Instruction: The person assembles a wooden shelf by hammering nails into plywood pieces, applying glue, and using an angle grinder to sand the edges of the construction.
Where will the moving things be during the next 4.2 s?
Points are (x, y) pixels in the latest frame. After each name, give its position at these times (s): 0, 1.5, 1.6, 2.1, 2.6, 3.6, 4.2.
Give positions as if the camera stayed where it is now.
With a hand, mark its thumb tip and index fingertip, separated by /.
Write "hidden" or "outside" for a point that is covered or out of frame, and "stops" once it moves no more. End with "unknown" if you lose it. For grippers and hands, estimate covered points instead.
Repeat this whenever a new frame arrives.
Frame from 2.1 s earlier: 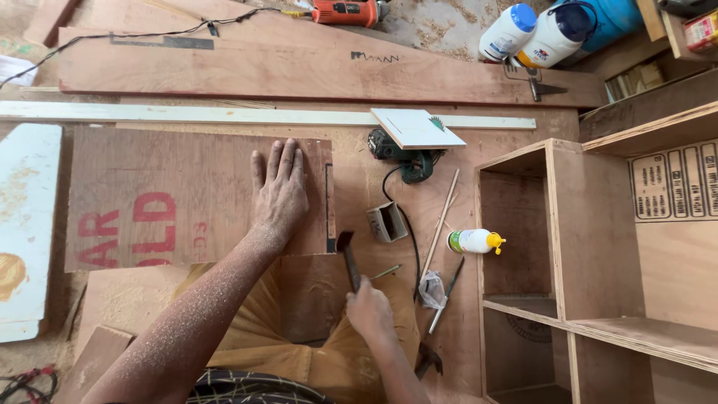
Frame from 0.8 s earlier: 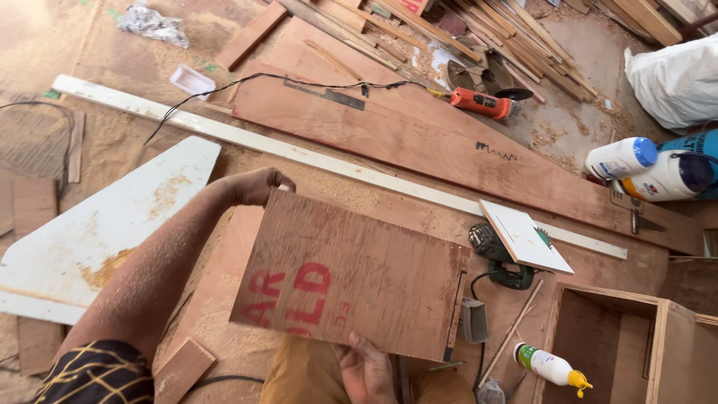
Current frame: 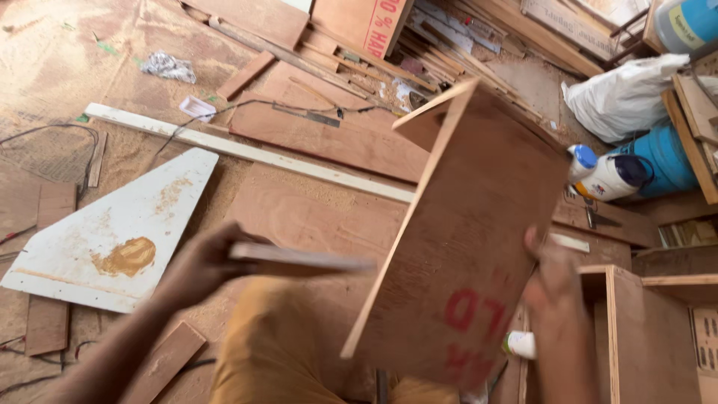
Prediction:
plywood panel with red lettering: (466, 236) (322, 214) (326, 206) (357, 195) (364, 195) (432, 215) (416, 224)
small plain plywood piece: (301, 261) (388, 334) (404, 323) (407, 314) (406, 308) (396, 278) (400, 274)
left hand: (257, 266)/(258, 249) (383, 338)/(379, 322) (391, 332)/(391, 323) (394, 323)/(398, 313) (392, 320)/(394, 312) (403, 260)/(393, 256) (421, 233)/(415, 224)
right hand: (532, 224)/(519, 212) (336, 162)/(351, 180) (334, 160)/(349, 178) (333, 160)/(348, 180) (333, 161)/(347, 180) (400, 317)/(391, 316) (392, 307)/(388, 296)

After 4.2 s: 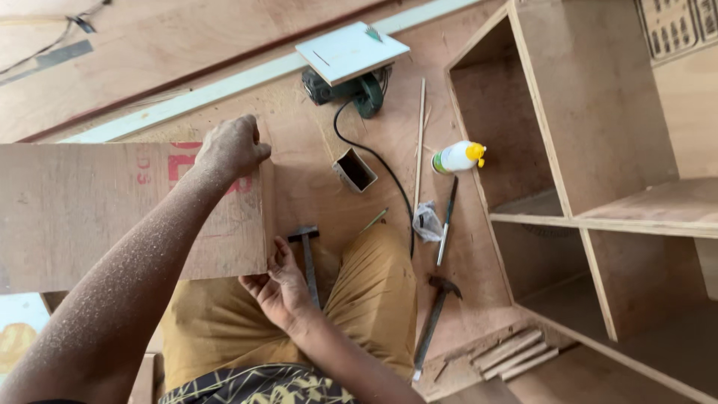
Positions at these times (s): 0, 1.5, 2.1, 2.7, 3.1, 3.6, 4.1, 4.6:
plywood panel with red lettering: (118, 215) (131, 202) (127, 197) (133, 198) (130, 190) (131, 189) (135, 193) (139, 191)
small plain plywood piece: (269, 213) (278, 187) (276, 182) (275, 190) (272, 177) stops
left hand: (266, 149)/(254, 142) (265, 118)/(253, 108) (258, 117)/(252, 119) (252, 113)/(251, 114) (248, 108)/(247, 107) (249, 105)/(247, 103) (254, 111)/(252, 109) (253, 114)/(247, 111)
right hand: (273, 258)/(277, 238) (290, 232)/(285, 216) (300, 187)/(300, 182) (262, 128)/(272, 117) (271, 247)/(293, 200) (277, 253)/(289, 236) (285, 238)/(284, 232) (338, 209)/(337, 193)

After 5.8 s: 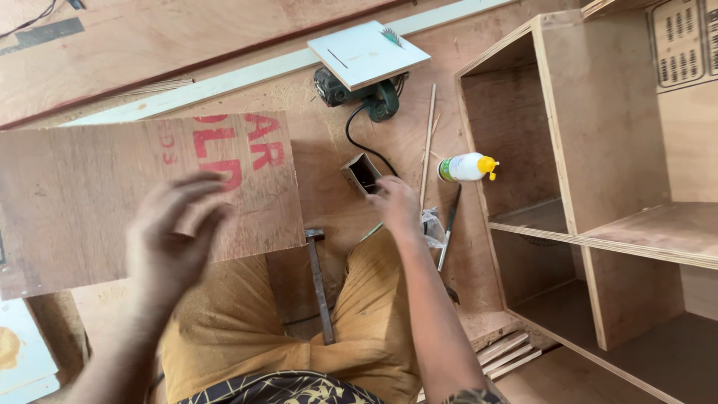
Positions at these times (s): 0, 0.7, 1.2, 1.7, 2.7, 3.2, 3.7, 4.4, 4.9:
plywood panel with red lettering: (146, 200) (146, 200) (141, 189) (145, 186) (143, 190) (142, 185) (139, 192) (146, 182) (145, 178)
square-headed hammer: (319, 278) (319, 278) (340, 266) (375, 283) (331, 271) (340, 271) (354, 296) (359, 280) (356, 252)
small metal nail: (371, 187) (292, 244) (297, 216) (303, 219) (298, 219) (300, 217) (300, 219) stops
left hand: (229, 206)/(221, 190) (294, 249)/(298, 236) (296, 211)/(298, 206) (304, 216)/(303, 211) (304, 221)/(302, 216) (301, 222)/(299, 215) (290, 254)/(314, 211) (289, 126)/(275, 104) (285, 122)/(274, 103)
right hand: (367, 195)/(378, 179) (334, 256)/(337, 243) (332, 284)/(333, 278) (372, 344)/(381, 301) (345, 317)/(356, 279) (349, 330)/(355, 285) (357, 343)/(372, 300) (413, 283)/(384, 264) (408, 246)/(376, 235)

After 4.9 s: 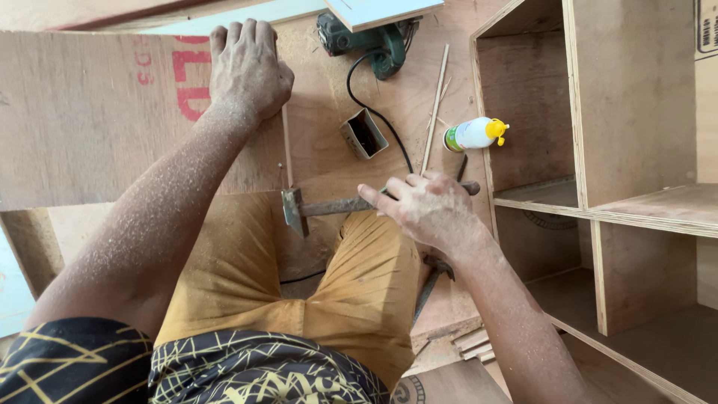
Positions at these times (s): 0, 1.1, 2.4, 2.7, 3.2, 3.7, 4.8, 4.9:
plywood panel with red lettering: (123, 116) (123, 117) (106, 123) (107, 127) (101, 123) (103, 122) (109, 127) (108, 127)
square-headed hammer: (340, 206) (330, 223) (341, 212) (309, 232) (321, 251) (297, 224) (270, 219) (326, 221)
right hand: (396, 205)/(363, 189) (376, 232)/(357, 204) (347, 273)/(372, 237) (330, 278)/(345, 260) (325, 282)/(340, 251) (319, 278)/(324, 247) (300, 273)/(309, 237) (323, 278)/(335, 247)

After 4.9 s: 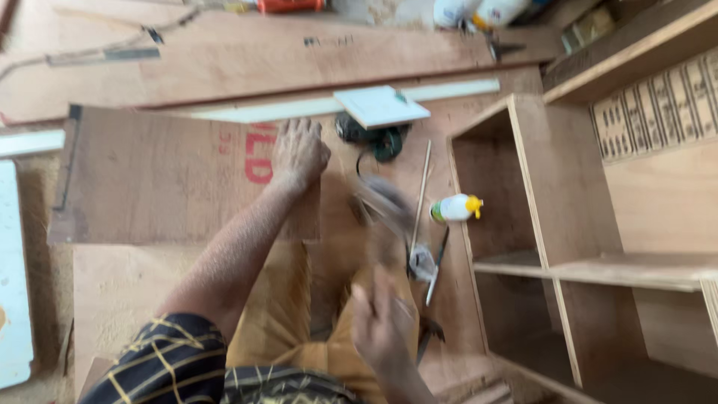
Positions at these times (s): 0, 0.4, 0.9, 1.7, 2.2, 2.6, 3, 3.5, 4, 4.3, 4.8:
plywood panel with red lettering: (188, 180) (184, 175) (179, 181) (170, 195) (169, 194) (178, 187) (182, 187) (203, 183) (188, 198) stops
square-headed hammer: (381, 241) (363, 232) (339, 264) (328, 286) stops
small plain plywood piece: hidden hidden hidden (319, 192) (318, 187) (315, 189) (307, 187) (316, 183) (325, 164) stops
left hand: (320, 144)/(314, 128) (316, 142)/(310, 129) (314, 144)/(308, 133) (316, 135)/(310, 138) (308, 129)/(302, 137) (307, 136)/(300, 131) (289, 134)/(287, 138) (294, 133)/(296, 134) (358, 205)/(370, 202) (353, 215)/(355, 209) (346, 220)/(350, 213)
right hand: (360, 297)/(373, 269) (355, 287)/(372, 258) (336, 308)/(346, 274) (317, 162)/(317, 165) (308, 280)/(317, 250) (408, 243)/(403, 240) (425, 267)/(418, 261) unknown

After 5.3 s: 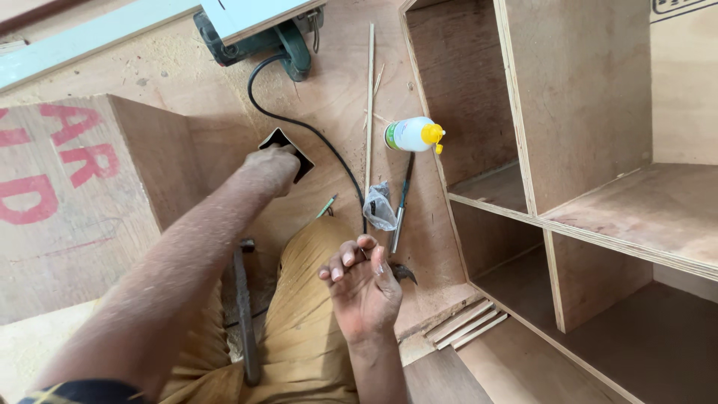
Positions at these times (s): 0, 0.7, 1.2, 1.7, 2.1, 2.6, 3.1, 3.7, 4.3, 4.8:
plywood panel with red lettering: (45, 208) (45, 208) (45, 208) (45, 208) (45, 208) (45, 208) (45, 208) (38, 190) (39, 190) (47, 185)
square-headed hammer: (243, 301) (245, 292) (248, 290) (248, 288) (250, 288) (251, 288) (275, 272) (153, 263) (157, 248) (307, 189)
small metal nail: hidden hidden hidden hidden hidden (268, 153) (155, 177) (170, 172) (165, 170) hidden
left hand: (282, 181)/(289, 169) (288, 170)/(296, 166) (288, 187)/(291, 176) (288, 182)/(295, 179) (288, 182)/(293, 176) (257, 168)/(257, 148) (147, 174)/(122, 168) (166, 176)/(142, 160) (167, 176)/(138, 155) (160, 113)/(167, 75)
right hand: (383, 249)/(363, 245) (233, 319)/(240, 299) (234, 319)/(234, 297) (235, 319)/(236, 296) (238, 318)/(238, 296) (229, 329)/(243, 286) (269, 296)/(285, 255) (218, 335)/(211, 290) (237, 310)/(227, 263) (260, 321)/(279, 283)

